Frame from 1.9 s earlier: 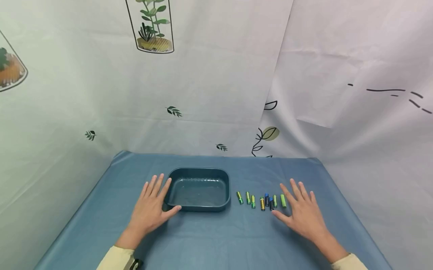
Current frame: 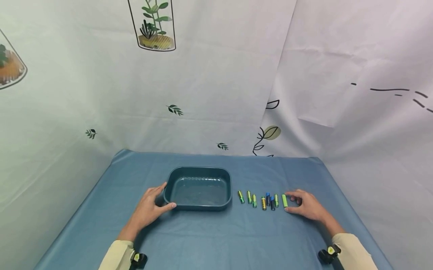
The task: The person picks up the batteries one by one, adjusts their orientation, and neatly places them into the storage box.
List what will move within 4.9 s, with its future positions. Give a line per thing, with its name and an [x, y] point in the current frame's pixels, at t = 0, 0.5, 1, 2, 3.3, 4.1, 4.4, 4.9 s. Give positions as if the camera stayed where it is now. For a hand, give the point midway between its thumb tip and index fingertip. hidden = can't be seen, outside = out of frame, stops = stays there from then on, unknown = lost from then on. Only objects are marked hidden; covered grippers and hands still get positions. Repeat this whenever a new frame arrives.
thick lime green battery: [285, 201] [284, 199] [276, 187] [232, 170] [187, 176] [179, 182] [177, 184] [177, 187]
right hand: [284, 204] [283, 202] [274, 191] [229, 174] [183, 179] [174, 185] [172, 188] [172, 191]

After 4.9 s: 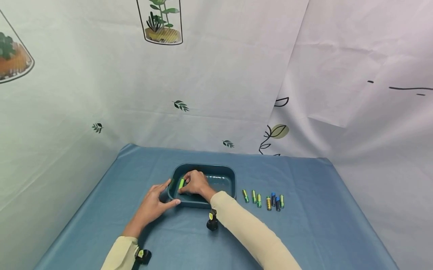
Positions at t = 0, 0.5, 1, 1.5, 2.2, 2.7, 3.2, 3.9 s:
thin green and yellow battery: [282, 201] [282, 201] [282, 201] [282, 201] [282, 201] [282, 201] [282, 200] [278, 186]
right hand: [176, 188] [177, 183] [195, 171] [234, 172] [281, 195] [282, 203] [281, 203] [276, 190]

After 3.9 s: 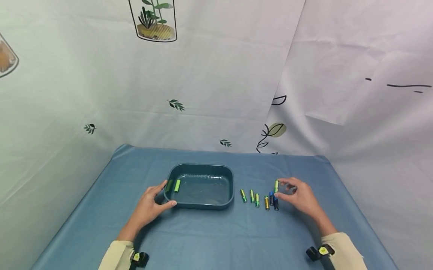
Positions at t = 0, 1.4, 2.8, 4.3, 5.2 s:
thin green and yellow battery: [276, 186] [224, 164] [187, 174] [183, 184] [181, 185]
right hand: [274, 190] [220, 168] [182, 176] [178, 187] [188, 182]

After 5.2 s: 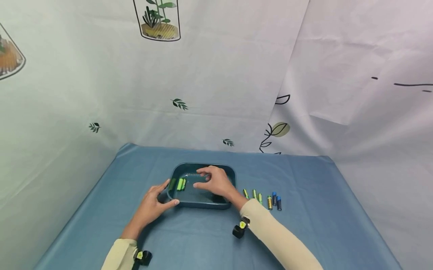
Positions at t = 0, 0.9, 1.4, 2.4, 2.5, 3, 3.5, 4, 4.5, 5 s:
black battery with blue end: [279, 203] [279, 203] [279, 203] [279, 202] [279, 202] [280, 201] [275, 190] [257, 177] [236, 167] [217, 163]
right hand: [191, 181] [263, 177] [277, 198] [277, 205] [277, 205] [278, 205] [273, 194] [255, 180] [232, 171] [214, 166]

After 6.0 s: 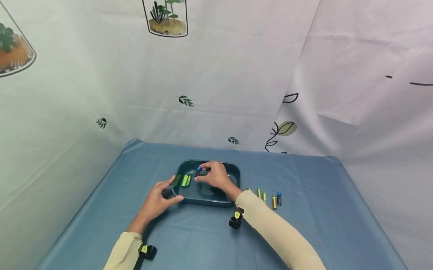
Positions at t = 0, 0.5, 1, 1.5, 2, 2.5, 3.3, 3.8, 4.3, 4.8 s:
black battery with blue end: [198, 173] [194, 174] [193, 178] stops
right hand: [193, 174] [189, 176] [188, 181] [187, 180] [207, 169] [252, 173] [278, 196] [279, 198] stops

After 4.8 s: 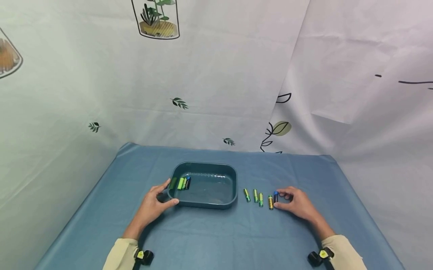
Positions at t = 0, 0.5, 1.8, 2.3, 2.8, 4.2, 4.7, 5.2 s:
black battery with blue end: [276, 197] [273, 190] [228, 173] [211, 172] [198, 171] [191, 179] [192, 181] [191, 183]
right hand: [274, 200] [271, 192] [223, 176] [206, 175] [194, 174] [186, 182] [186, 185] [189, 179]

